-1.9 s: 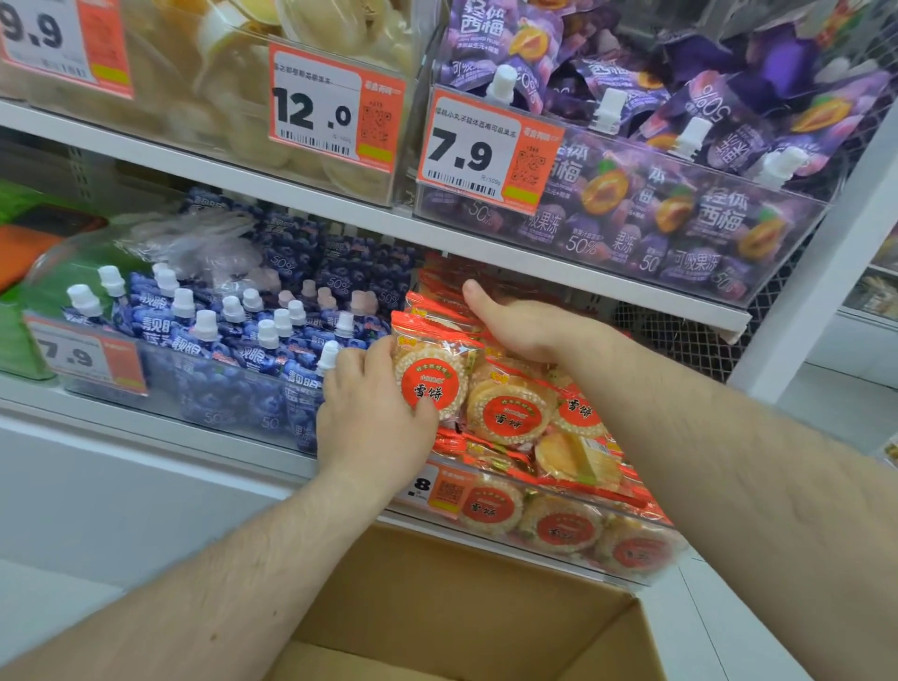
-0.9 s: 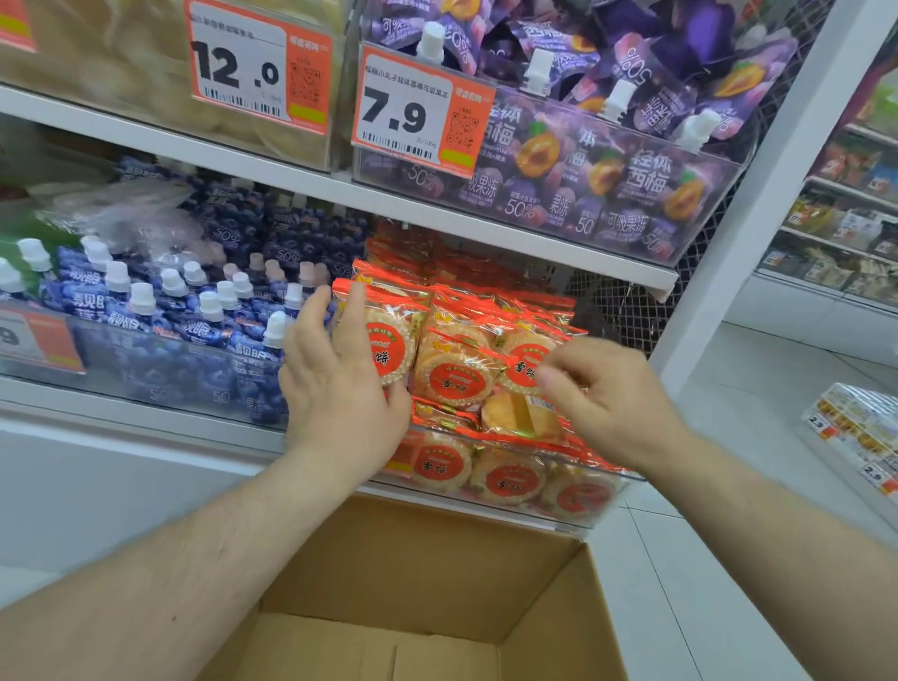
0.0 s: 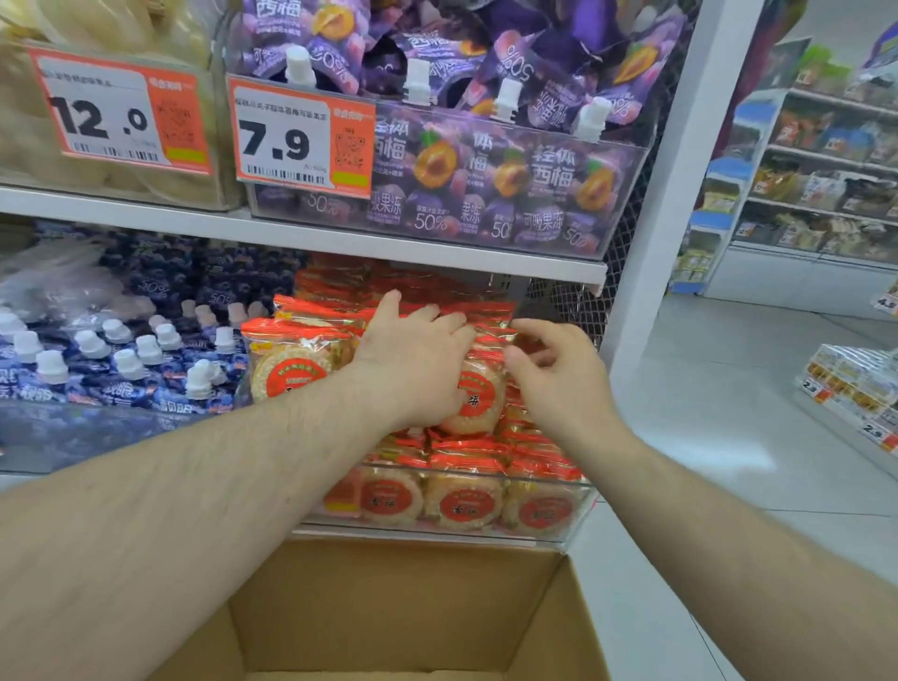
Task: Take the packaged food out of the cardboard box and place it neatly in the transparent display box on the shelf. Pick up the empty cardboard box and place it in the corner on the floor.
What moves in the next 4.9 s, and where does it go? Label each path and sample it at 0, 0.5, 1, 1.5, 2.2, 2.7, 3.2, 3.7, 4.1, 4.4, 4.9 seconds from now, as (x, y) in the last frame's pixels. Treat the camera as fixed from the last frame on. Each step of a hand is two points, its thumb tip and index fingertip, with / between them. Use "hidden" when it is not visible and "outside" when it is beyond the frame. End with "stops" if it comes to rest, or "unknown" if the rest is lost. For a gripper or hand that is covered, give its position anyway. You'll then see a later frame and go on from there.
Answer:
transparent display box of rice crackers: (435, 463) (435, 463) (435, 463) (435, 463) (426, 442) (437, 399) (431, 411) (426, 408) (429, 420) stops
left hand: (477, 383)/(477, 312) (487, 365)/(460, 326) (482, 367)/(456, 319) (486, 364)/(476, 300) (332, 443)/(221, 450) (347, 395)/(274, 415) (354, 419)/(264, 430) (388, 470)/(312, 412) (384, 652)/(366, 563) (359, 669)/(369, 603) outside
right hand: (504, 344)/(505, 320) (502, 288)/(473, 314) (522, 305)/(497, 337) (542, 316)/(519, 333) (480, 483)/(510, 490) (487, 410)/(506, 415) (475, 433)/(495, 438) (459, 493)/(469, 459) (400, 675)/(397, 615) (364, 672)/(360, 622) outside

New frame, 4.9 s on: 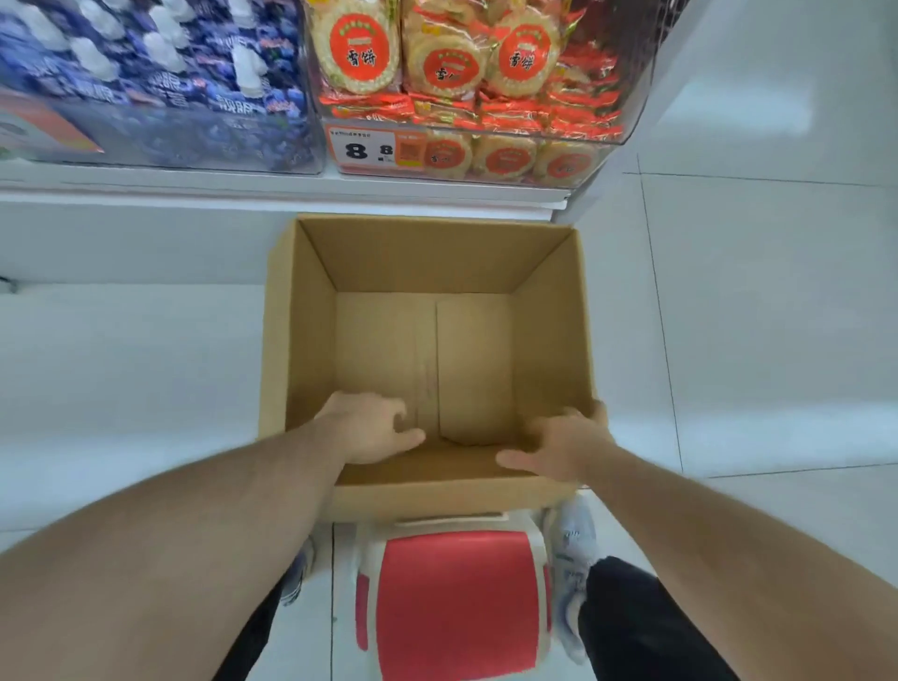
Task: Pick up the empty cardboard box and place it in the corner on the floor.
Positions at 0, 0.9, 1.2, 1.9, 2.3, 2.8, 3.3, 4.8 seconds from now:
open cardboard box: (432, 365) (128, 419) outside outside hidden hidden hidden hidden
left hand: (428, 432)/(404, 422) outside unknown
right hand: (498, 452)/(526, 443) (257, 572)/(274, 555) outside unknown

